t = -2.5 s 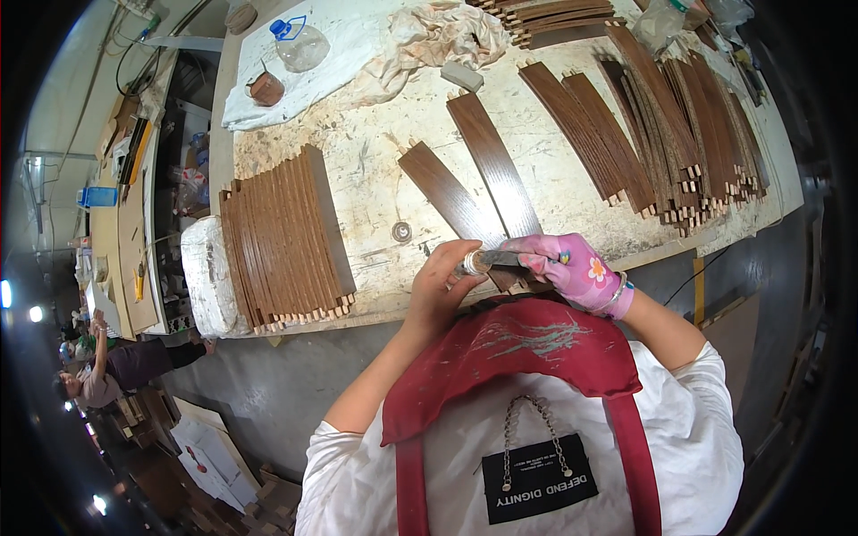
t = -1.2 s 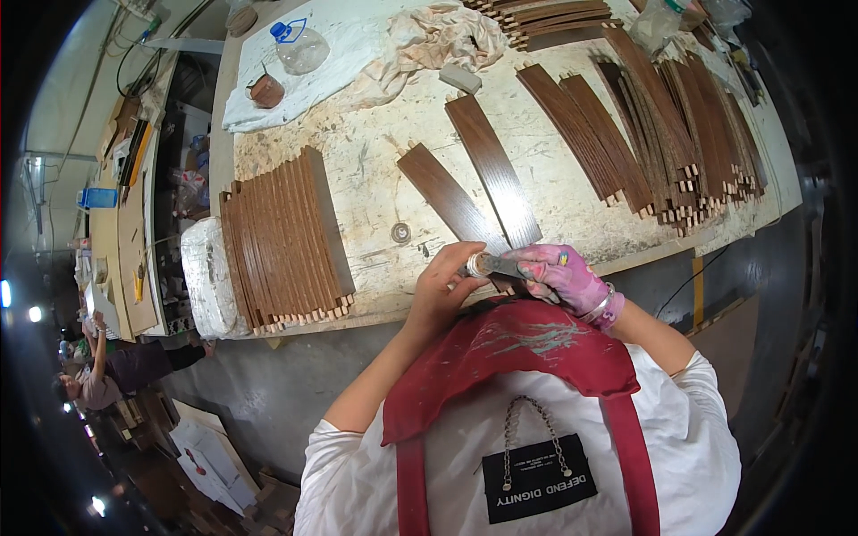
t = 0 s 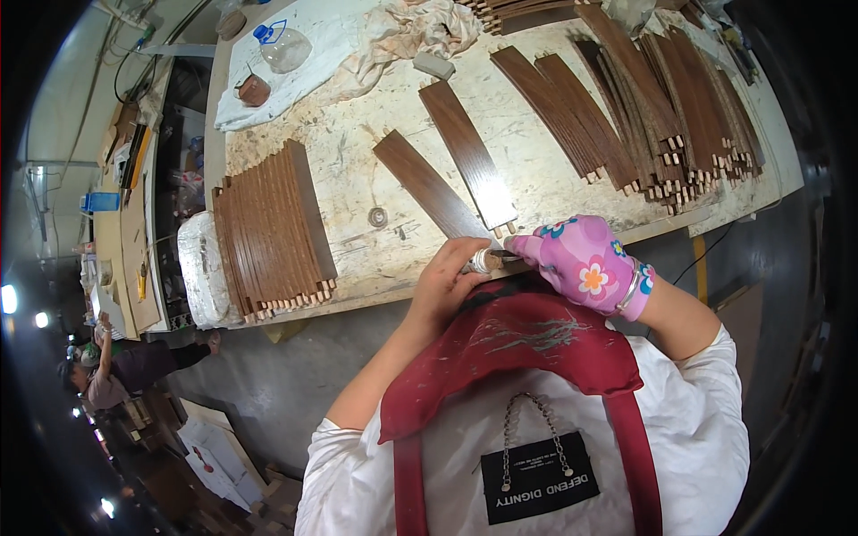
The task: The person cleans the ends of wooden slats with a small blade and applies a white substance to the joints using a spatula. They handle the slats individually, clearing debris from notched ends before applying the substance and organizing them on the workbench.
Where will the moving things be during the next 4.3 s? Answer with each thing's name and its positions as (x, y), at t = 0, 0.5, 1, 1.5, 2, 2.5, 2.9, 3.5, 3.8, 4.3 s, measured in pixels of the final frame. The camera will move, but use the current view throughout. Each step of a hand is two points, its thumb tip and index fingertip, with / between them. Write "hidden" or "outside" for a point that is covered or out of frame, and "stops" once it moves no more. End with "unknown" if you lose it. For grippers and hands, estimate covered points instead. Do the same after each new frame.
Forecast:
small white jar of brown filler: (480, 261) (480, 260) (481, 256) (498, 267) (500, 274) (501, 273) (497, 273) (513, 278) (514, 286) (506, 285)
flat metal scraper blade: (505, 255) (506, 252) (515, 246) (533, 258) (527, 260) (528, 256) (529, 267) (539, 268) stops
left hand: (480, 276)/(486, 242) (478, 276)/(488, 242) (480, 277)/(486, 240) (499, 282)/(499, 251) (497, 288)/(503, 259) (498, 289)/(506, 259) (497, 288)/(503, 260) (507, 291)/(514, 265) (509, 296)/(518, 270) (505, 297)/(513, 272)
right hand: (541, 263)/(514, 245) (529, 247)/(506, 243) (538, 242)/(518, 241) (562, 254)/(538, 242) (547, 258)/(533, 252) (549, 248)/(530, 255) (545, 256)/(529, 257) (566, 270)/(547, 263) (557, 266)/(542, 263) (555, 263)/(536, 266)

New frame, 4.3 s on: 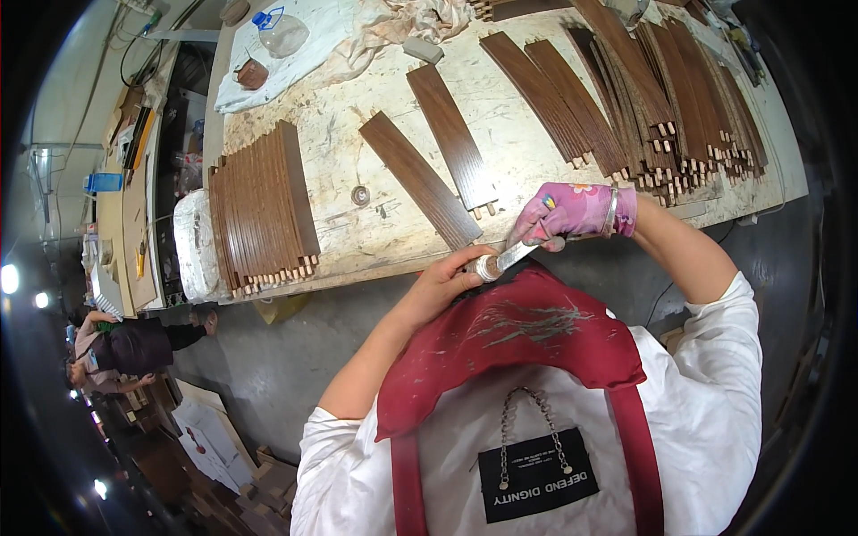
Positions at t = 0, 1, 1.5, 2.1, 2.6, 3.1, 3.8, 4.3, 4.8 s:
small white jar of brown filler: (485, 268) (474, 251) (434, 189) (458, 171) (455, 170) (454, 169) (456, 169) hidden hidden
flat metal scraper blade: (516, 253) (504, 242) (505, 236) (497, 253) (494, 253) (491, 251) (492, 252) (489, 249) (503, 249)
left hand: (483, 280)/(493, 256) (468, 261)/(474, 232) (430, 198)/(431, 169) (455, 178)/(456, 154) stops
right hand: (533, 245)/(515, 248) (527, 237)/(509, 234) (523, 241)/(508, 235) (506, 269)/(507, 245) (514, 269)/(507, 245) (513, 268)/(501, 247) (520, 273)/(502, 245) (516, 270)/(498, 242) (518, 264)/(514, 247)

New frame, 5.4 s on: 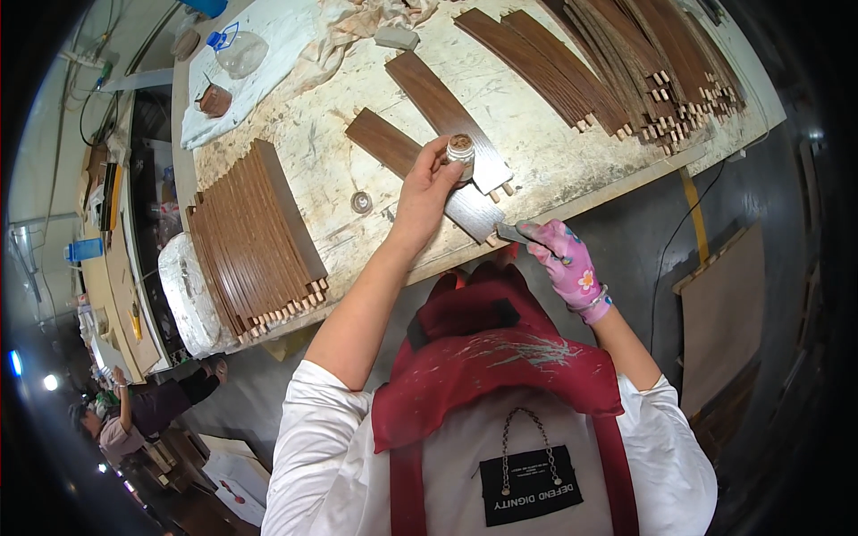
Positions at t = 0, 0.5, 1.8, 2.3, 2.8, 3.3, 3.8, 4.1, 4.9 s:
small white jar of brown filler: (460, 155) (458, 156) (504, 272) (492, 287) (465, 195) (465, 193) (465, 192) (463, 189) (457, 184)
flat metal scraper blade: (515, 234) (524, 234) (523, 249) (532, 272) (510, 232) (519, 233) (524, 233) (534, 231) (531, 227)
left hand: (459, 162)/(456, 138) (458, 162)/(455, 139) (501, 286)/(507, 261) (488, 299)/(494, 270) (463, 205)/(460, 175) (464, 204)/(460, 175) (463, 202)/(460, 174) (462, 199)/(459, 171) (453, 199)/(449, 166)
right hand: (534, 248)/(524, 227) (550, 254)/(529, 232) (543, 253)/(533, 242) (560, 283)/(545, 257) (535, 242)/(520, 222) (543, 242)/(529, 221) (543, 246)/(534, 222) (554, 240)/(535, 230) (557, 238)/(544, 217)

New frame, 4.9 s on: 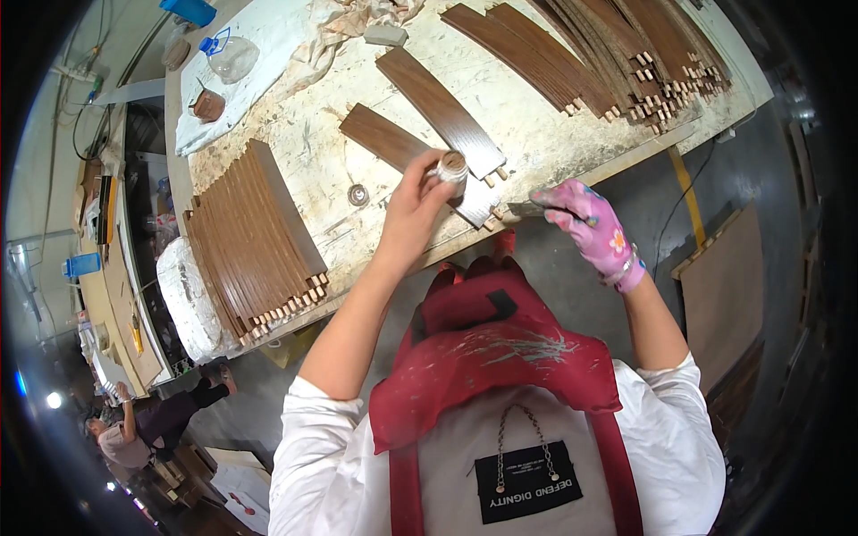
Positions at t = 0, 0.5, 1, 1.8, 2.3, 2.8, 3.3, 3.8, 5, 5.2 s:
small white jar of brown filler: (452, 172) (463, 158) (462, 158) (463, 159) (463, 158) (460, 155) (450, 151) (447, 151) (465, 106) (463, 124)
flat metal scraper blade: (527, 209) (508, 210) (507, 213) (513, 216) (507, 215) (509, 215) (505, 214) (522, 205) (518, 157) (531, 159)
left hand: (449, 186)/(443, 155) (464, 169)/(457, 145) (463, 168)/(458, 144) (463, 167)/(457, 144) (463, 167)/(457, 143) (460, 165)/(454, 140) (449, 158)/(447, 134) (445, 154)/(444, 134) (462, 110)/(452, 95) (459, 123)/(459, 111)
right hand: (553, 218)/(539, 199) (530, 208)/(516, 198) (529, 211)/(516, 201) (535, 216)/(523, 204) (531, 215)/(518, 204) (537, 216)/(528, 205) (527, 219)/(521, 207) (540, 217)/(533, 206) (537, 154)/(531, 156) (548, 158)/(542, 165)

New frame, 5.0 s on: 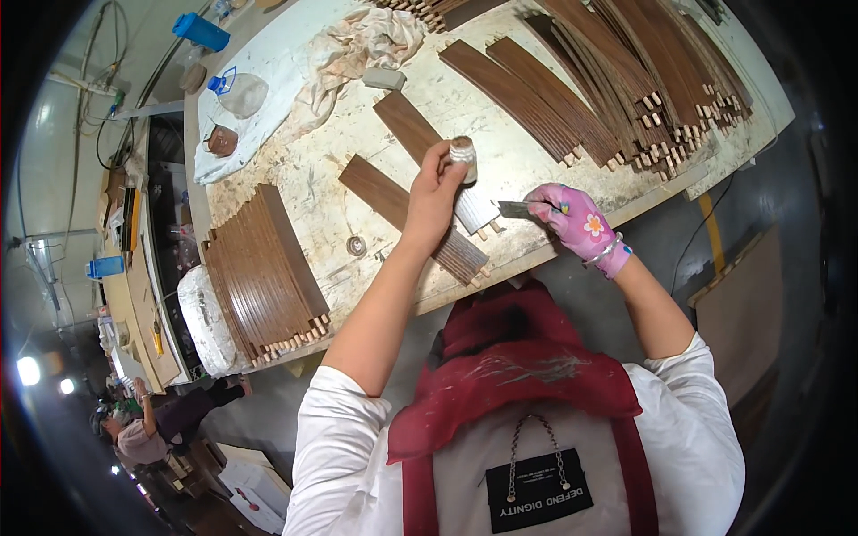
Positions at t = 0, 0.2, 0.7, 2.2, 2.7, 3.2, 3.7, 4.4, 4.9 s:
small white jar of brown filler: (463, 158) (460, 176) (447, 177) (436, 175) (439, 258) (448, 243) stops
flat metal scraper blade: (515, 210) (528, 213) (501, 218) (516, 223) (505, 242) (489, 261) (491, 260) (502, 269) (495, 272)
brown wooden slat with dowels: (434, 151) (438, 170) stops
left hand: (457, 164)/(450, 144) (455, 177)/(458, 161) (439, 170)/(449, 163) (424, 171)/(434, 160) (437, 272)/(432, 245) (443, 252)/(445, 228) stops
right hand: (533, 208)/(529, 208) (545, 213)/(540, 217) (515, 212)/(513, 212) (531, 231)/(528, 225) (524, 256)/(517, 244) (505, 264)/(507, 257) (509, 266)/(502, 252) (519, 276)/(512, 258) (513, 276)/(503, 259)

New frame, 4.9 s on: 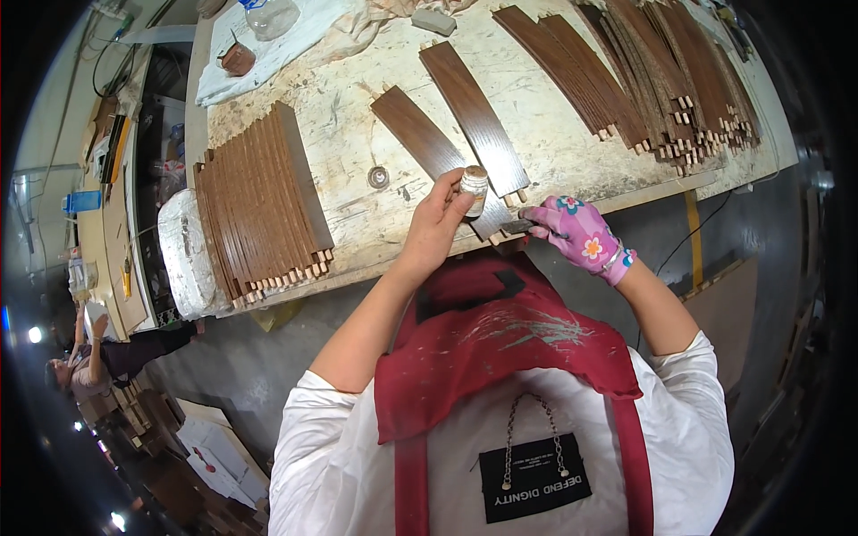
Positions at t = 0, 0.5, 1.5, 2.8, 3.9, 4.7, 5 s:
small white jar of brown filler: (473, 189) (474, 188) (467, 186) (479, 179) (504, 127) stops
flat metal scraper blade: (517, 226) (519, 230) (559, 215) (529, 241) (534, 187) (546, 186) (544, 180)
left hand: (468, 194)/(470, 174) (468, 192)/(471, 173) (463, 186)/(469, 170) (475, 170)/(482, 162) (498, 120)/(505, 118) stops
right hand: (536, 234)/(527, 215) (537, 241)/(535, 224) (575, 218)/(546, 225) (544, 247)/(542, 239) (553, 185)/(548, 186) stops

